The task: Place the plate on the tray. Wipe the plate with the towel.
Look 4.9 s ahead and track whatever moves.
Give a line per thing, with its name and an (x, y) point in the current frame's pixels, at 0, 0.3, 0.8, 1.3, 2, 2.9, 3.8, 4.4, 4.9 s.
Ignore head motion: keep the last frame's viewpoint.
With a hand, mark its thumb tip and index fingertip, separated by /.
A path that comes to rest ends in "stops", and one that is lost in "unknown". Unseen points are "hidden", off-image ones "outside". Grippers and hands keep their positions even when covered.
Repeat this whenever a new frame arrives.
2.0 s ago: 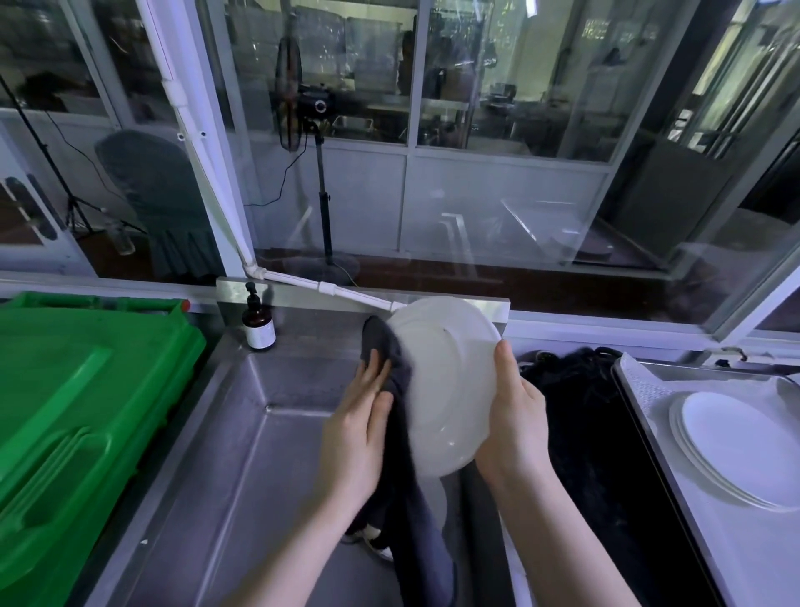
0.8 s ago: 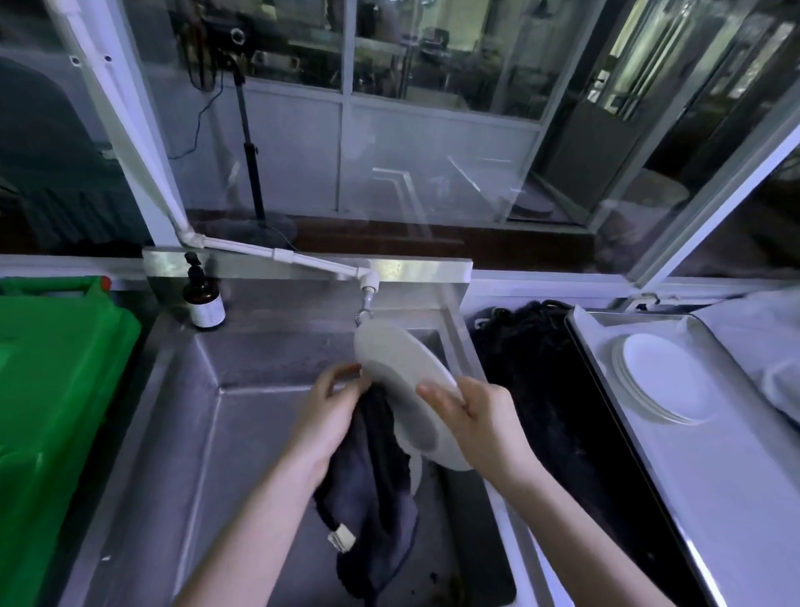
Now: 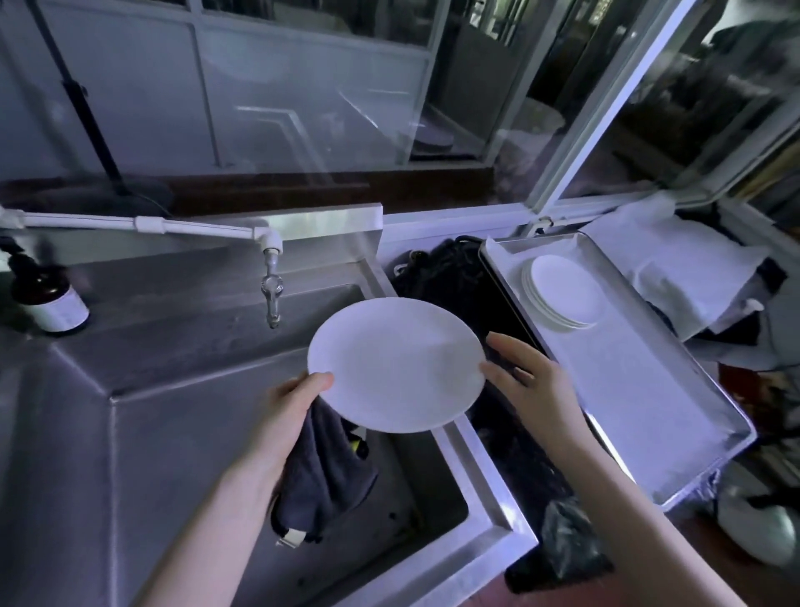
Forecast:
dark gray and yellow towel: (322, 476) (371, 454) (508, 373) (555, 330) (532, 339) (525, 329) (347, 419) (291, 477) (294, 465)
white round plate: (396, 364) (434, 359) (543, 320) (577, 297) (555, 297) stops
white round plate: (344, 415) (344, 415) (344, 415) (344, 415) (344, 415) (344, 415) (344, 415) (317, 426) (319, 426)
left hand: (333, 374)/(339, 391) (385, 362)/(386, 372) (525, 311)/(522, 319) (557, 289)/(574, 272) (533, 286)/(524, 272) (526, 280)/(519, 271) (362, 414)/(329, 382) (282, 452)/(283, 452) (290, 446)/(294, 433)
right hand: (480, 366)/(488, 331) (501, 360)/(504, 331) (602, 324)/(602, 303) (624, 308)/(625, 291) (601, 303)/(603, 285) (597, 292)/(595, 276) (361, 397)/(357, 403) (346, 417)/(353, 409) (353, 424)/(358, 413)

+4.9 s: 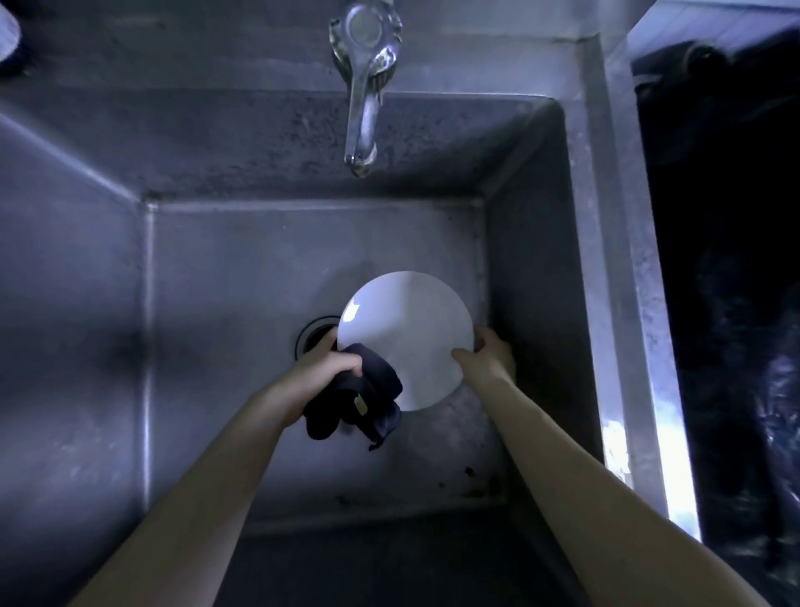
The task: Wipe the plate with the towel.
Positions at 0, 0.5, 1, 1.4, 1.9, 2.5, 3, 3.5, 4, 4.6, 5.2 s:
dark gray and yellow towel: (356, 394) (338, 390) (287, 447) (105, 427) hidden hidden hidden hidden hidden hidden hidden
white round plate: (406, 339) (397, 331) (365, 338) (373, 412) (517, 557) hidden hidden hidden hidden hidden outside
left hand: (356, 371)/(368, 339) (332, 367)/(352, 328) (266, 423)/(281, 376) (224, 485)/(109, 371) unknown
right hand: (455, 350)/(466, 330) (461, 322)/(451, 325) (423, 270)/(423, 296) (499, 320)/(482, 382) outside/(739, 553) unknown

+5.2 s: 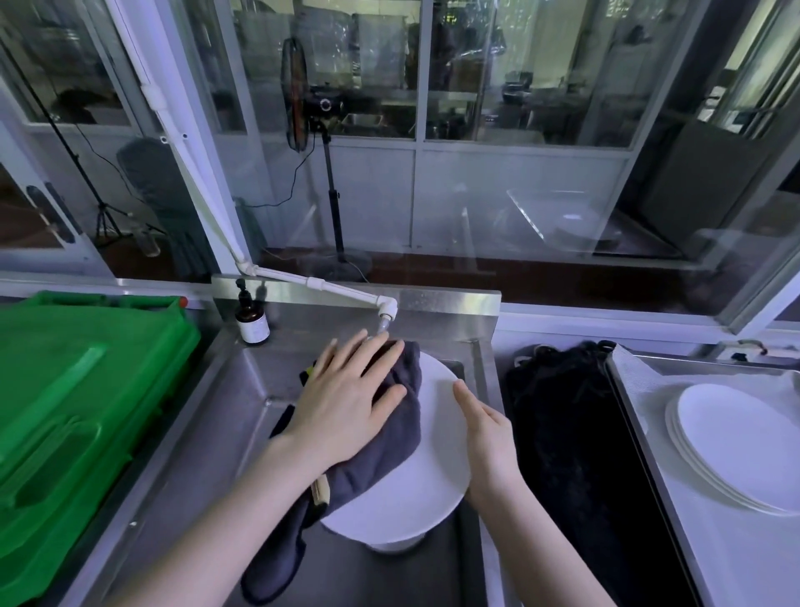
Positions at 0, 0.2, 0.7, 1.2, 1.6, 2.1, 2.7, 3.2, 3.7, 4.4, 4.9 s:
dark gray and yellow towel: (362, 451) (347, 465) (347, 441) (352, 446) (338, 442) (332, 435) (332, 465) (328, 457) (336, 445) (326, 450) (323, 448)
white round plate: (390, 451) (378, 490) (406, 420) (407, 410) (402, 428) (403, 437) (391, 457) (389, 455) (378, 393) (383, 399) (385, 405)
left hand: (401, 384)/(396, 343) (412, 391)/(407, 361) (355, 363)/(346, 369) (336, 372)/(343, 379) (344, 365)/(349, 372) (355, 364)/(339, 380) (350, 382)/(341, 387) (344, 386)/(332, 395) (297, 368)/(305, 378) (307, 368)/(315, 376) (312, 367)/(320, 374)
right hand: (448, 382)/(436, 416) (423, 382)/(426, 429) (460, 356)/(474, 404) (465, 346)/(479, 395) (442, 349)/(462, 393) (400, 360)/(435, 381) (393, 371)/(435, 395) (390, 371)/(435, 393) (439, 370)/(431, 395) (437, 342)/(449, 383) (442, 345)/(459, 390)

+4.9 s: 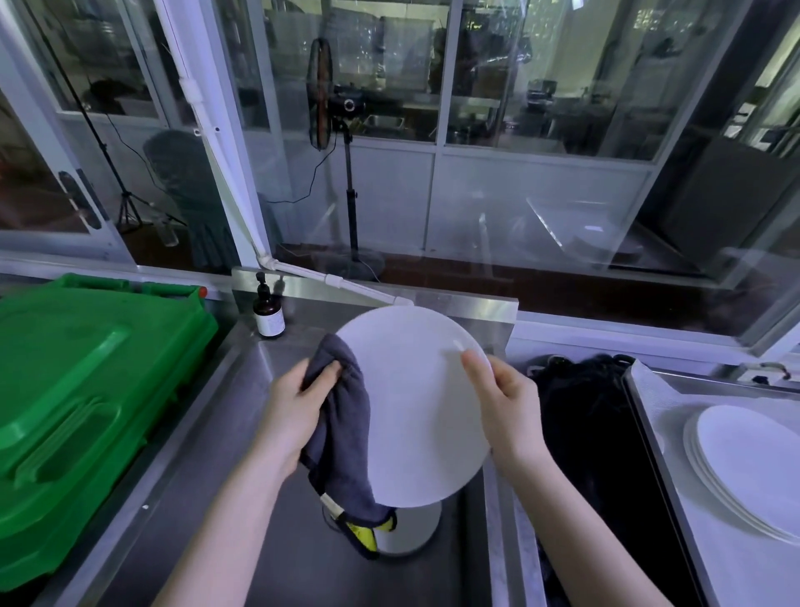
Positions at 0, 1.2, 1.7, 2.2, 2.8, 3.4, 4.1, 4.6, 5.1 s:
dark gray and yellow towel: (341, 444) (368, 439) (353, 440) (332, 447) (358, 461) (375, 462) (327, 448) (319, 377) (389, 344)
white round plate: (405, 405) (399, 373) (425, 437) (401, 434) (398, 408) (396, 387) (399, 396) (427, 403) (425, 424)
left hand: (333, 363)/(341, 370) (321, 362)/(330, 372) (371, 368)/(369, 370) (345, 374)/(345, 385) (323, 384)/(332, 393) (316, 393)/(334, 416) (315, 359)/(320, 380) (264, 346)/(284, 345) (429, 376)/(433, 330)
right hand: (466, 349)/(480, 396) (464, 344)/(449, 375) (421, 361)/(460, 384) (434, 356)/(433, 372) (449, 377)/(440, 395) (463, 357)/(445, 385) (428, 433)/(392, 416) (440, 390)/(462, 427) (471, 346)/(435, 389)

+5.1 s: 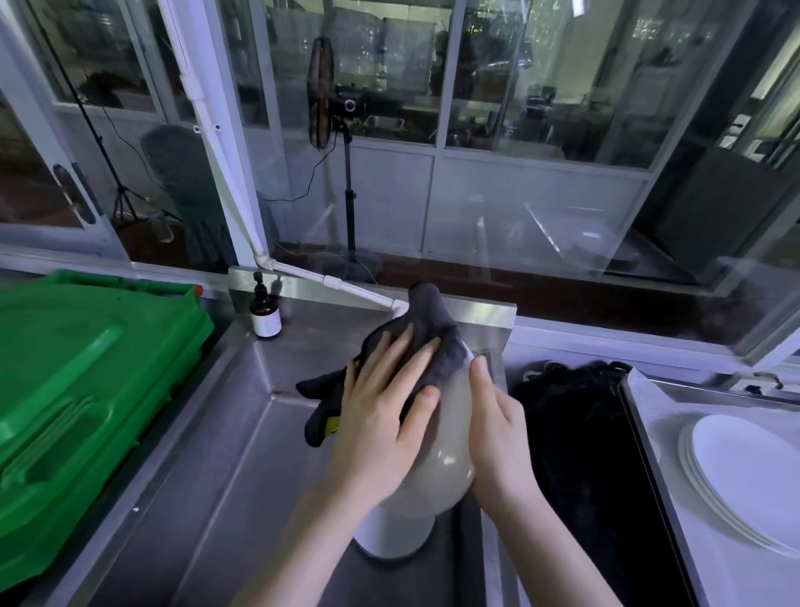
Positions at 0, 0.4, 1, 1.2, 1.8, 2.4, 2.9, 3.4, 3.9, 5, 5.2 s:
dark gray and yellow towel: (390, 350) (415, 345) (396, 375) (427, 353) (395, 439) (429, 420) (426, 437) (424, 399) (433, 409) (376, 472) (370, 473)
white round plate: (425, 432) (427, 440) (452, 416) (445, 428) (452, 367) (426, 370) (406, 393) (425, 396) (422, 388) (440, 408) (461, 425)
left hand: (430, 384)/(435, 337) (419, 357)/(426, 326) (397, 372)/(403, 338) (428, 376)/(439, 332) (378, 405)/(382, 365) (427, 426)/(441, 385) (434, 388)/(441, 351) (441, 437)/(451, 400) (450, 433)/(458, 394) (383, 353)/(401, 392) (408, 407)/(412, 408)
right hand: (473, 354)/(436, 396) (479, 365)/(448, 410) (512, 358)/(481, 409) (495, 355)/(459, 386) (538, 326)/(498, 346) (506, 341)/(455, 353) (476, 367)/(425, 370) (501, 374)/(449, 382) (505, 367)/(451, 374) (448, 438)/(413, 410) (459, 463)/(432, 436)

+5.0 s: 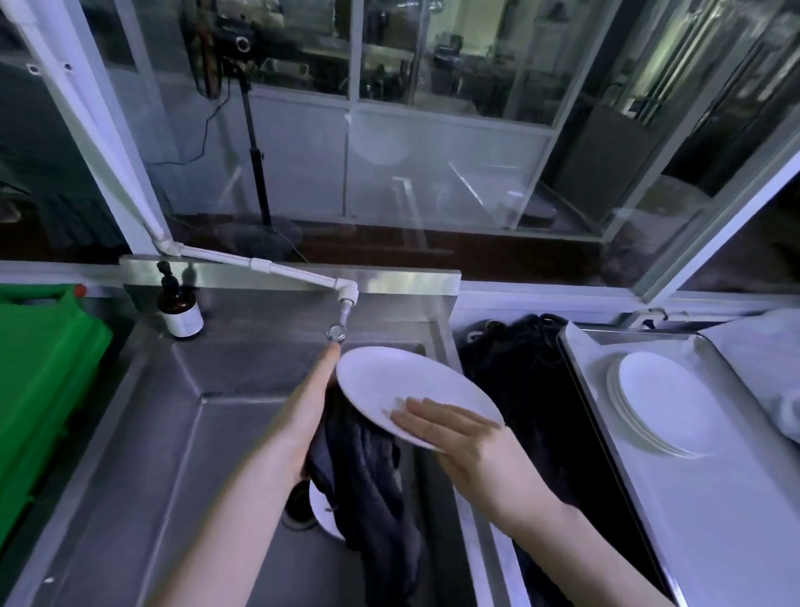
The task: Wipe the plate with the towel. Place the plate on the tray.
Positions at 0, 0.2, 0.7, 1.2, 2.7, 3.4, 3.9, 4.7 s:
dark gray and yellow towel: (362, 482) (353, 481) (475, 496) (643, 507) (624, 461) (572, 467) (402, 492) (313, 523)
white round plate: (416, 398) (437, 410) (518, 424) (669, 436) (648, 404) (660, 401) (660, 401) hidden
white round plate: (325, 511) (325, 511) (325, 511) (325, 511) (325, 511) (325, 511) (325, 511) (344, 459)
left hand: (352, 351)/(374, 389) (383, 403)/(386, 403) (481, 408)/(488, 407) (640, 432)/(645, 428) (627, 404)/(624, 376) (555, 409)/(549, 397) (399, 455)/(372, 439) (311, 511)/(321, 495)
right hand: (438, 435)/(396, 411) (448, 455)/(417, 432) (599, 431)/(589, 411) (752, 441)/(763, 423) (714, 411)/(707, 396) (647, 399)/(637, 390) (423, 480)/(418, 470) (386, 487)/(393, 480)

